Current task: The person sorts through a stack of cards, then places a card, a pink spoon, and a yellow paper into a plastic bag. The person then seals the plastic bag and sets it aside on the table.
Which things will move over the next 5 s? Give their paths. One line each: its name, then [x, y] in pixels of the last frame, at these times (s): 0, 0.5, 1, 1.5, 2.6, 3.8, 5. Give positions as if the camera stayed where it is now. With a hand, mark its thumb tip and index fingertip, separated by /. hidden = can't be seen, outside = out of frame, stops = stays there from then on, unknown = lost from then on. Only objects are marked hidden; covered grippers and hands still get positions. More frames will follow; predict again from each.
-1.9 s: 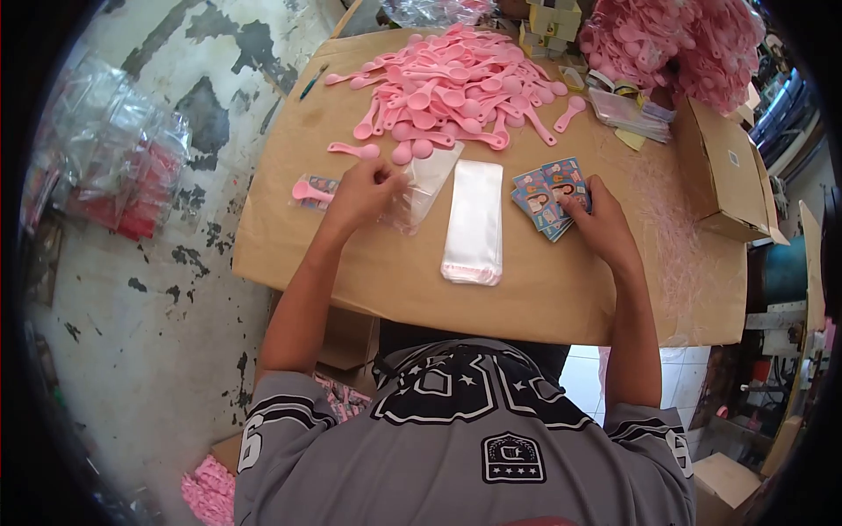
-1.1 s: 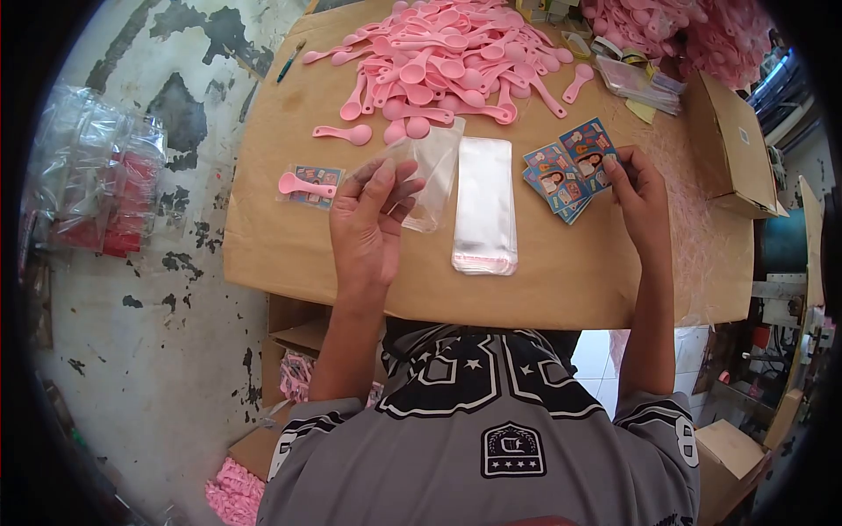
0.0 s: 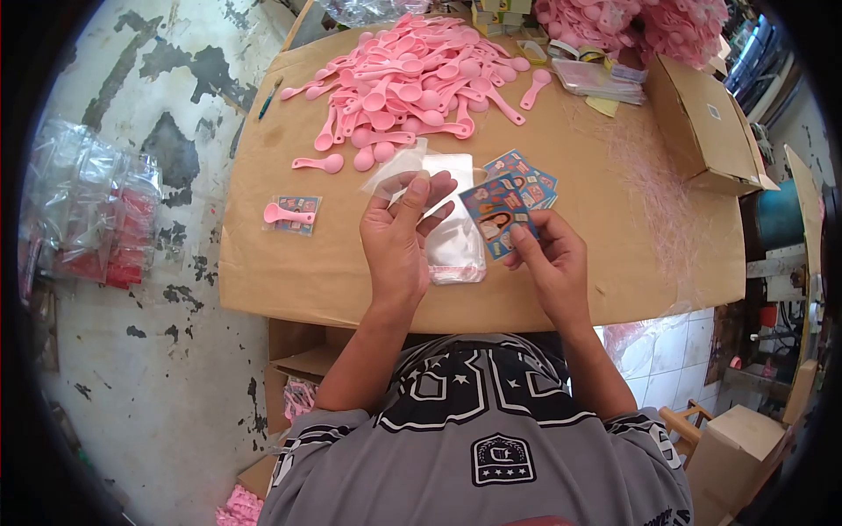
blue picture card with yellow back: [497, 214] [475, 205] [447, 201] [447, 209] [333, 204] [416, 211] [470, 254]
clear plastic bag: [410, 181] [439, 191] [442, 201] [448, 214] [340, 205] [418, 223] [467, 246]
pink plastic spoon: [504, 105] [504, 105] [504, 105] [504, 105] [499, 149] [405, 203] hidden
left hand: [418, 179]/[419, 175] [439, 189]/[440, 177] [441, 200]/[434, 166] [433, 181]/[440, 145] [280, 195]/[304, 168] [385, 175]/[420, 160] [464, 232]/[455, 175]
right hand: [518, 231]/[513, 225] [503, 218]/[502, 211] [472, 218]/[469, 212] [468, 226]/[483, 227] [524, 174]/[524, 165] [481, 230]/[456, 211] [476, 188]/[471, 168]

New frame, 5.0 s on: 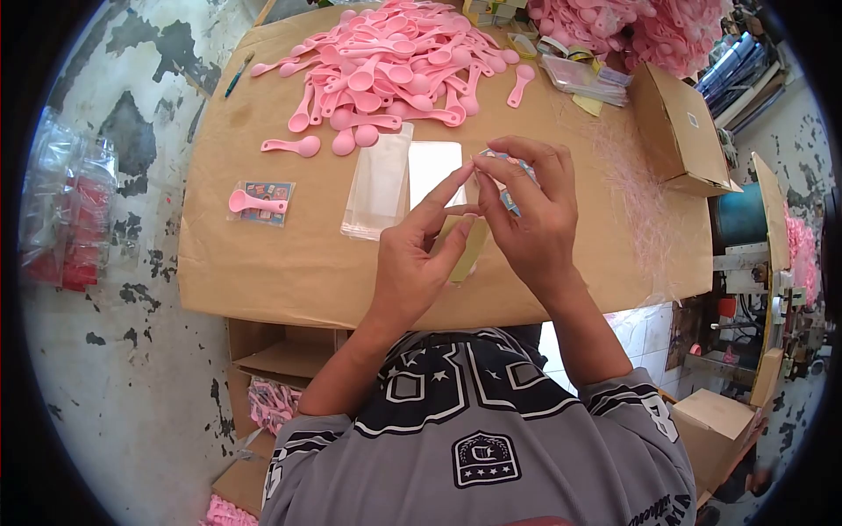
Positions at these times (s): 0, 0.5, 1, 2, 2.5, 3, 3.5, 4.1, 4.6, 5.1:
blue picture card with yellow back: [466, 247] [467, 249] [465, 240] [469, 242] [253, 185] [241, 164] stops
clear plastic bag: [466, 239] [467, 246] [465, 240] [469, 242] [253, 185] [238, 168] stops
pink plastic spoon: hidden [472, 218] [471, 204] [469, 211] [238, 181] [234, 170] stops
blue picture card with yellow back: hidden hidden hidden hidden [510, 175] [511, 170] [554, 151] [551, 159] [546, 162] [492, 227]
clear plastic bag: [378, 181] [378, 181] [378, 181] [378, 181] [378, 181] [383, 178] [374, 181] [364, 215] [343, 229] [404, 224]
left hand: [467, 225]/[460, 164] [478, 225]/[474, 192] [466, 211]/[468, 189] [460, 230]/[458, 198] [257, 203]/[257, 176] [373, 186]/[351, 188] [364, 197]/[348, 200] [347, 213]/[337, 225] [341, 231]/[330, 213] [401, 210]/[396, 192]
right hand: [485, 180]/[485, 158] [619, 149]/[624, 146] [498, 208]/[491, 197] [494, 220]/[501, 184] [560, 180]/[566, 168] [517, 185]/[536, 179] [557, 160]/[556, 157] [557, 166]/[553, 162] [554, 173]/[545, 167] [510, 228]/[500, 224]

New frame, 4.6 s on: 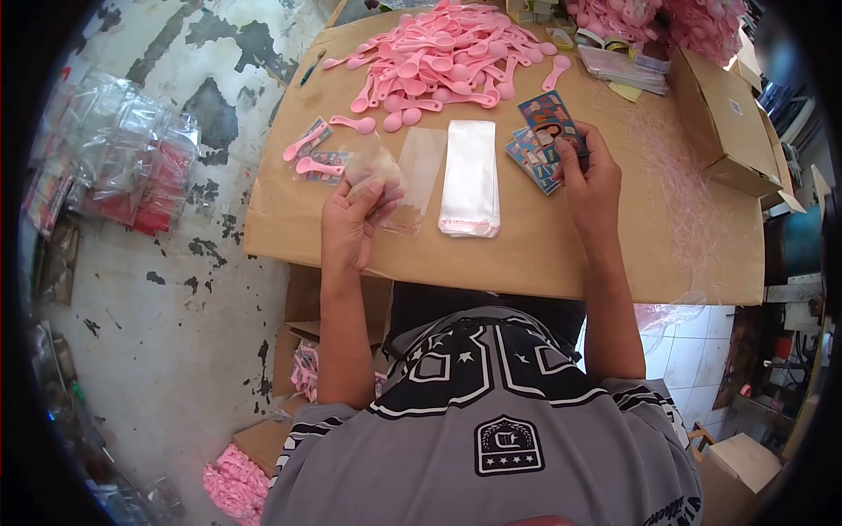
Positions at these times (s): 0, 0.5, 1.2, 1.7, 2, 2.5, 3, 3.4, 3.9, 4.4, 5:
blue picture card with yellow back: [553, 125] [495, 176] [529, 159] [549, 171] [523, 181] [463, 129] [411, 140] [430, 129] [395, 138] [377, 145] [382, 129]
clear plastic bag: [375, 178] [414, 167] [482, 152] [499, 150] [501, 162] [464, 133] [412, 146] [432, 133] [398, 139] [377, 145] [387, 125]
pink plastic spoon: [556, 72] [556, 72] [556, 72] [556, 72] [556, 72] [556, 72] [556, 72] [556, 72] [556, 72] [554, 65] [465, 177]
left hand: [376, 182]/[372, 170] [417, 159]/[418, 148] [477, 144]/[476, 133] [497, 141]/[492, 131] [496, 147]/[498, 134] [477, 143]/[483, 133] [402, 117]/[394, 84] [431, 115]/[449, 92] [381, 118]/[400, 105] [353, 128]/[382, 112] [355, 113]/[380, 96]
right hand: [563, 137]/[559, 133] [512, 178]/[508, 179] [541, 174]/[534, 171] [562, 181]/[554, 180] [537, 191]/[530, 186] [500, 154]/[502, 146] [448, 160]/[454, 165] [458, 152]/[478, 162] [548, 99]/[546, 94] [543, 78]/[558, 72] [486, 192]/[481, 179]

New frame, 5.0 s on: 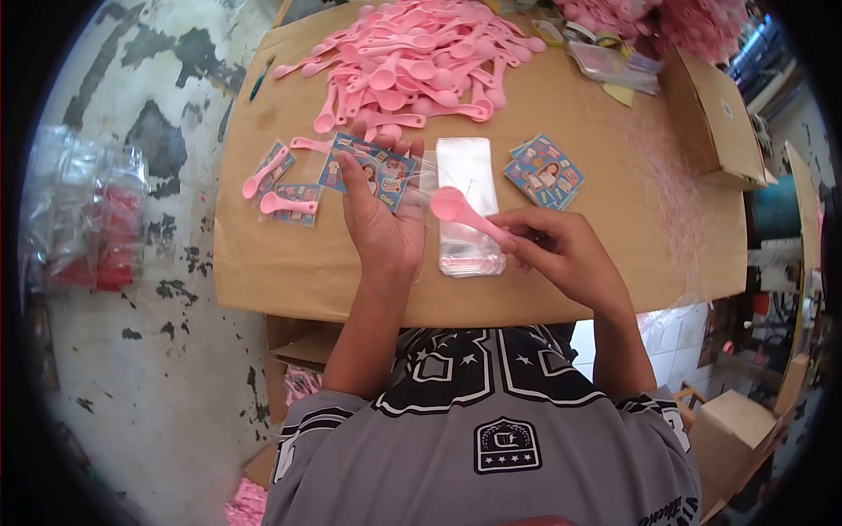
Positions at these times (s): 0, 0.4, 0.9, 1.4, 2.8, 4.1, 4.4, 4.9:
blue picture card with yellow back: [370, 171] [425, 178] [419, 181] [498, 214] [490, 245] [504, 254] [509, 241] [289, 203]
clear plastic bag: [384, 178] [442, 189] [426, 192] [498, 211] [490, 241] [504, 250] [509, 239] [289, 203]
pink plastic spoon: [471, 218] [436, 190] [407, 179] [503, 168] [492, 209] [505, 209] [513, 207] [274, 192]
left hand: [334, 157]/[360, 125] [389, 162]/[425, 135] [391, 156]/[423, 133] [443, 175]/[459, 147] [494, 220]/[488, 182] [467, 218]/[473, 207] [492, 221]/[489, 190] [279, 210]/[266, 194]
right hand: [503, 243]/[492, 222] [493, 221]/[498, 199] [502, 214]/[475, 158] [510, 199]/[517, 137] [712, 183]/[704, 159] [543, 225]/[529, 216] [548, 209]/[541, 194] [672, 167]/[670, 156]

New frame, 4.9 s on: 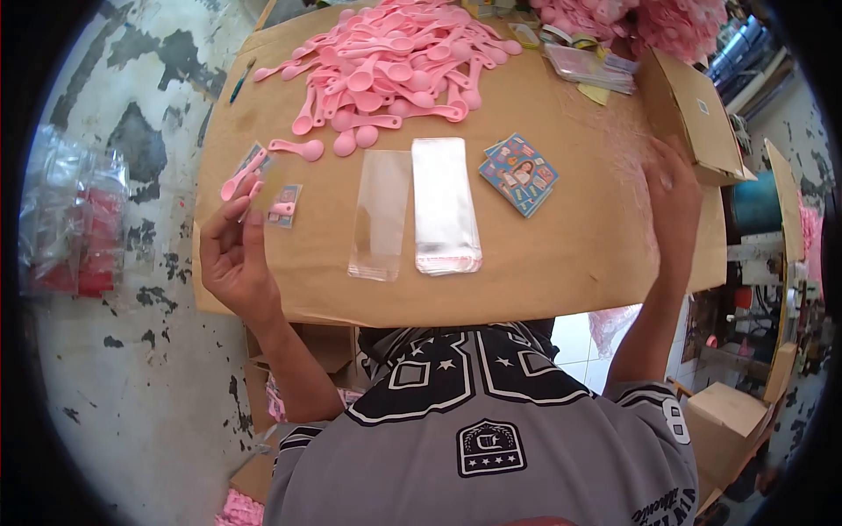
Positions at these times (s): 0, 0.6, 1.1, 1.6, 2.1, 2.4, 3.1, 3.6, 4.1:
pink plastic spoon: [253, 192] [259, 215] stops
blue picture card with yellow back: [520, 174] [520, 174] [516, 174] [529, 170] [474, 178] [373, 279] [435, 220] [435, 218] [419, 225]
clear plastic bag: [379, 213] [379, 213] [373, 207] [360, 206] [338, 212] [299, 207] [369, 209] [384, 204] [421, 232]
clear plastic bag: hidden hidden hidden [376, 228] [374, 222] [369, 213] stops
left hand: [257, 207]/[244, 192] [272, 225]/[263, 208] [371, 208]/[353, 210] [364, 211]/[355, 200] [334, 206]/[344, 202] [296, 212]/[305, 205] [360, 200]/[355, 175] [394, 205]/[388, 181] [436, 234]/[435, 206]
right hand: [646, 161]/[645, 150] [606, 163]/[607, 162] [528, 182]/[550, 164] [536, 175]/[546, 174] [497, 184]/[486, 188] [388, 277]/[396, 268] [447, 230]/[445, 226] [463, 230]/[457, 211] [461, 220]/[459, 208]

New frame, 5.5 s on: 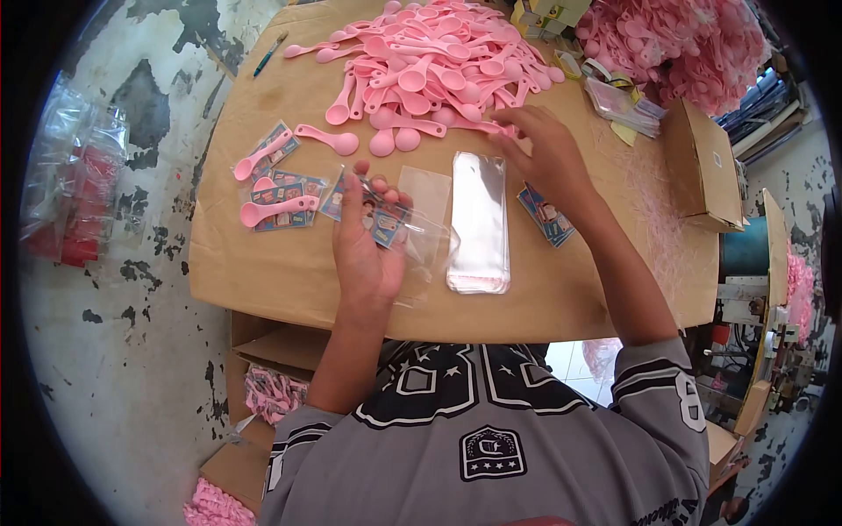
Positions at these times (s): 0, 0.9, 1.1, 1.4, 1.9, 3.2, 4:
blue picture card with yellow back: [367, 210] [407, 210] [454, 219] [444, 211] [434, 211] [467, 216] [477, 231]
clear plastic bag: [384, 221] [424, 222] [470, 233] [461, 227] [447, 228] [477, 231] [488, 259]
pink plastic spoon: [484, 126] [453, 239] [477, 265] [487, 271] [482, 259] [459, 212] [469, 223]
left hand: [342, 180]/[361, 165] [379, 184]/[411, 155] [428, 190]/[458, 168] [421, 181]/[447, 164] [420, 184]/[440, 166] [445, 183]/[476, 176] [464, 182]/[506, 183]
right hand: [502, 138]/[504, 124] [521, 273]/[511, 251] [522, 258]/[520, 245] [514, 285]/[516, 253] [504, 279]/[502, 272] [500, 261]/[513, 244] [530, 258]/[509, 242]

